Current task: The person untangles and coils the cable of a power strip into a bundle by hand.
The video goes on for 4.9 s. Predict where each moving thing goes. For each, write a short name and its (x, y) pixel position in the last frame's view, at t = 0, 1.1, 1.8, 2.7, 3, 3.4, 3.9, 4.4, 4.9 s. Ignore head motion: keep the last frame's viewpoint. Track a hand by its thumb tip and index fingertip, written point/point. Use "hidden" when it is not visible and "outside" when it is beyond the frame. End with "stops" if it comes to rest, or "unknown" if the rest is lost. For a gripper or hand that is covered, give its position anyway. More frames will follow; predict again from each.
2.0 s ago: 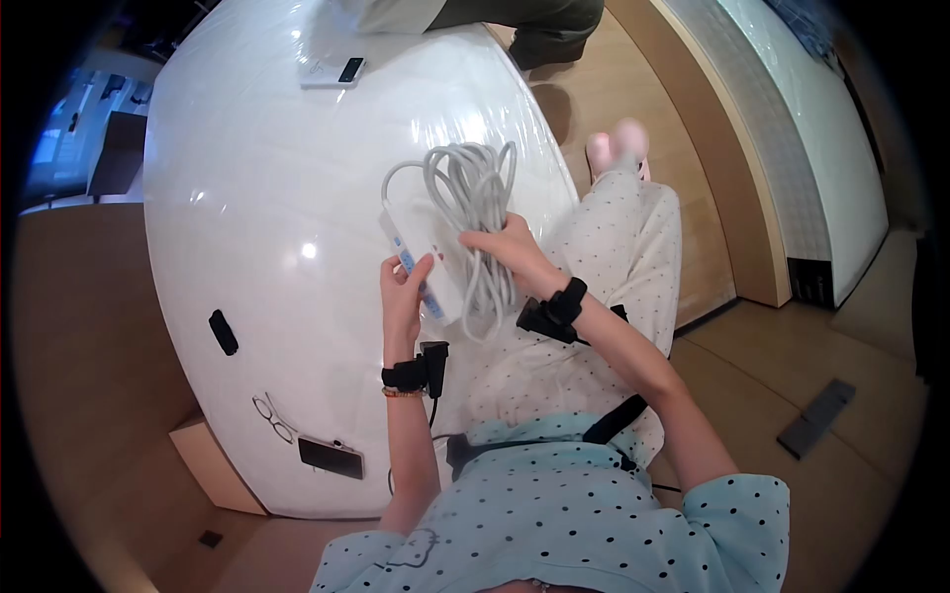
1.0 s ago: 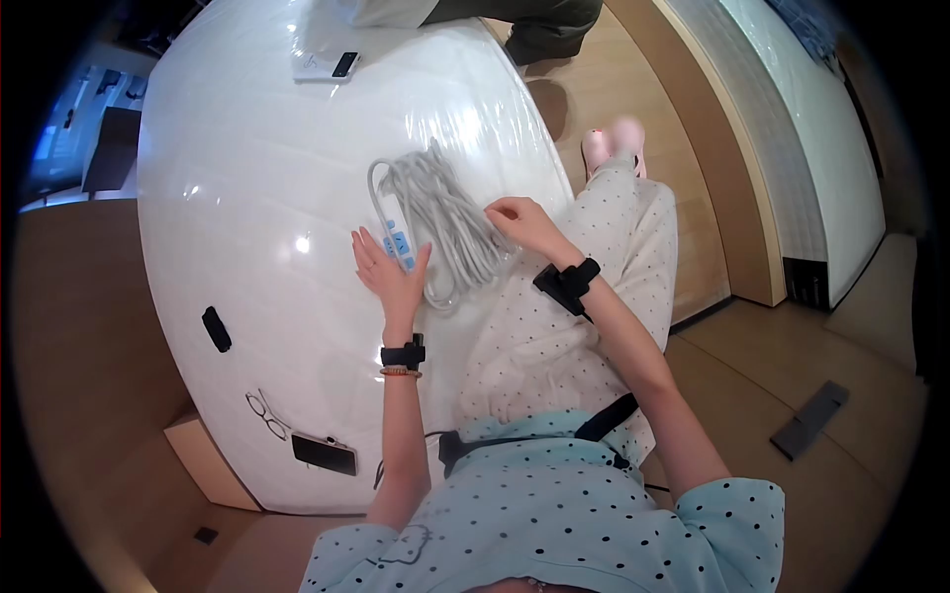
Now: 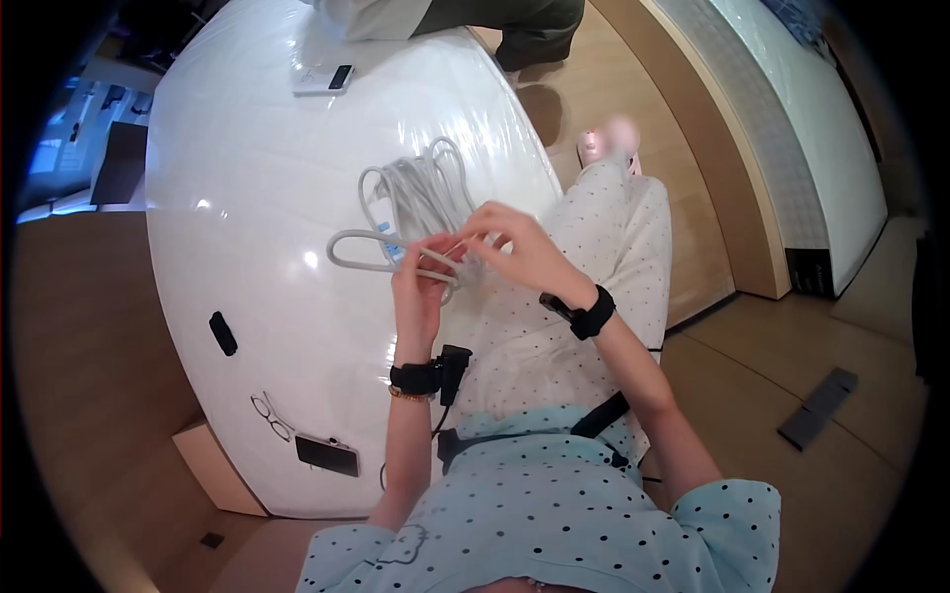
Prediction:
white power strip with long grey cable: (417, 230) (429, 234) (413, 241) (412, 233) (412, 234) (394, 255) (397, 263) (411, 245) (413, 241)
left hand: (413, 241)/(440, 235) (464, 246)/(458, 230) (408, 265)/(414, 263) (452, 235)/(442, 234) (448, 238)/(443, 243) (398, 277)/(403, 302) (399, 277)/(403, 300) (418, 253)/(426, 246) (424, 239)/(439, 245)
right hand: (469, 245)/(466, 239) (475, 279)/(484, 268) (484, 265)/(498, 250) (461, 283)/(484, 283) (462, 284)/(485, 284) (465, 244)/(488, 234) (502, 211)/(499, 229) (515, 234)/(520, 228) (483, 296)/(489, 283)

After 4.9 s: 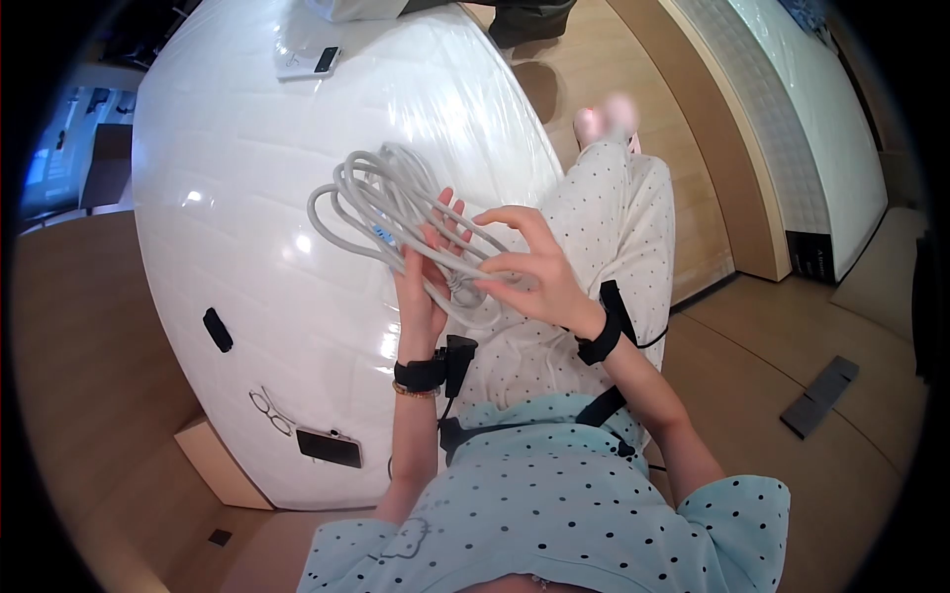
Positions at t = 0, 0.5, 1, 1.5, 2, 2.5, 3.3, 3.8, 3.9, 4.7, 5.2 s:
white power strip with long grey cable: (408, 230) (409, 232) (413, 226) (450, 225) (423, 239) (401, 255) (411, 249) (400, 243) (401, 240) (392, 275) (407, 251)
left hand: (420, 227)/(436, 233) (444, 243)/(441, 239) (474, 245)/(447, 231) (532, 270)/(515, 233) (499, 271)/(493, 268) (431, 282)/(426, 299) (451, 269)/(450, 258) (423, 249)/(429, 233) (426, 258)/(434, 232) (405, 298)/(413, 303) (425, 245)/(438, 259)
right hand: (484, 286)/(490, 272) (457, 308)/(490, 198) (472, 316)/(476, 232) (466, 261)/(479, 198) (463, 257)/(467, 193) (465, 222)/(465, 229) (468, 259)/(477, 226) (472, 275)/(475, 271) (469, 283)/(476, 282) (443, 237)/(459, 237) (487, 250)/(484, 243)

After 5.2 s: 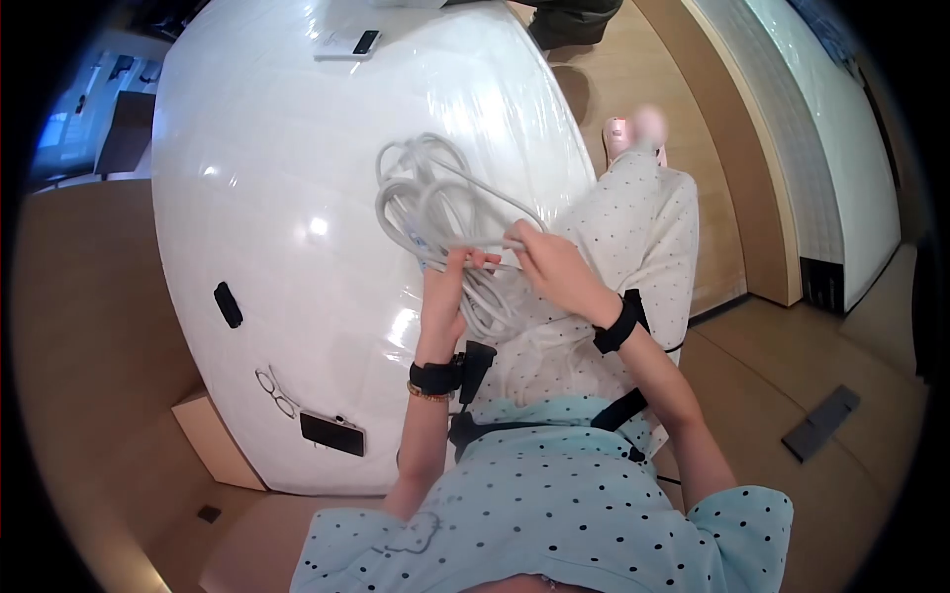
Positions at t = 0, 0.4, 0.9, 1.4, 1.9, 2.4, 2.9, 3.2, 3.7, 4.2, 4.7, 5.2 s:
white power strip with long grey cable: (442, 240) (455, 246) (446, 257) (444, 255) (443, 255) (421, 291) (431, 277) (440, 269) (445, 249) (413, 277) (410, 292) (426, 271)
left hand: (461, 235)/(473, 251) (485, 257)/(489, 250) (476, 284)/(468, 283) (456, 255)/(466, 250) (482, 262)/(481, 247) (391, 339)/(420, 318) (413, 283)/(447, 282) (438, 253)/(459, 258) (480, 269)/(478, 247) (418, 290)/(414, 275) (439, 325)/(431, 303) (437, 276)/(442, 270)
right hand: (523, 247)/(520, 240) (520, 270)/(503, 246) (511, 206)/(531, 200) (521, 224)/(523, 221) (492, 285)/(497, 268) (488, 235)/(503, 217) (490, 210)/(495, 198) (527, 257)/(504, 230) (507, 276)/(497, 259) (502, 241)/(498, 223) (427, 276)/(445, 247) (510, 246)/(514, 251)

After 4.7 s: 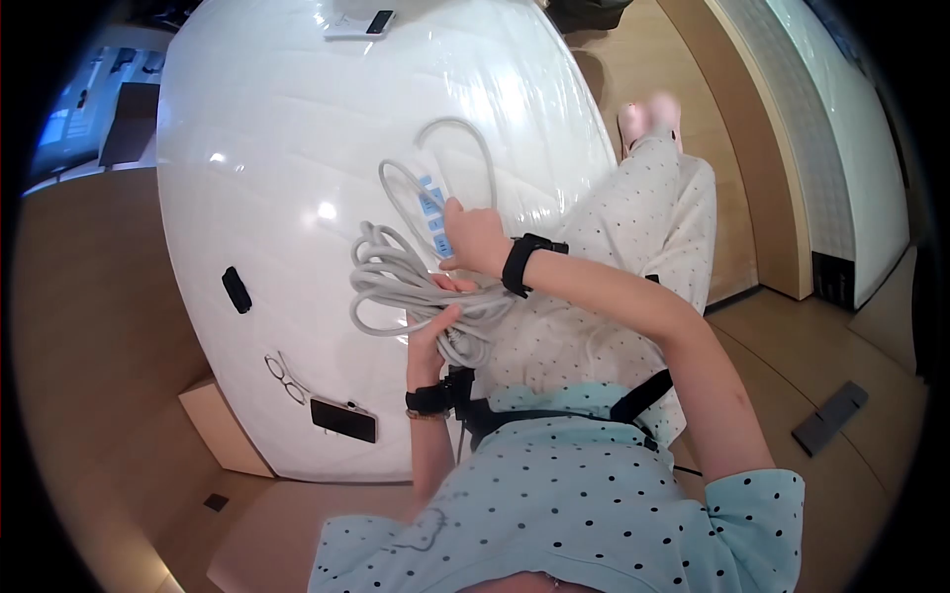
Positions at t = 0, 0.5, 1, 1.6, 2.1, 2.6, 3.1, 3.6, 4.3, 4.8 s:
white power strip with long grey cable: (427, 274) (446, 252) (472, 227) (443, 252) (430, 260) (444, 270) (458, 249) (422, 261) (449, 264) (358, 108)
left hand: (458, 308)/(450, 286) (457, 258)/(461, 252) (498, 239)/(494, 212) (426, 252)/(434, 240) (429, 260)/(429, 248) (450, 271)/(444, 247) (481, 256)/(473, 234) (355, 271)/(398, 251) (384, 232)/(404, 229) (351, 45)/(352, 31)
right hand: (444, 258)/(462, 229) (533, 227)/(538, 233) (531, 248)/(520, 240) (520, 238)/(521, 229) (522, 170)/(538, 183) (588, 325)/(603, 305) (514, 279)/(536, 261) (532, 162)/(515, 136) (454, 183)/(441, 142) (422, 269)/(408, 249)

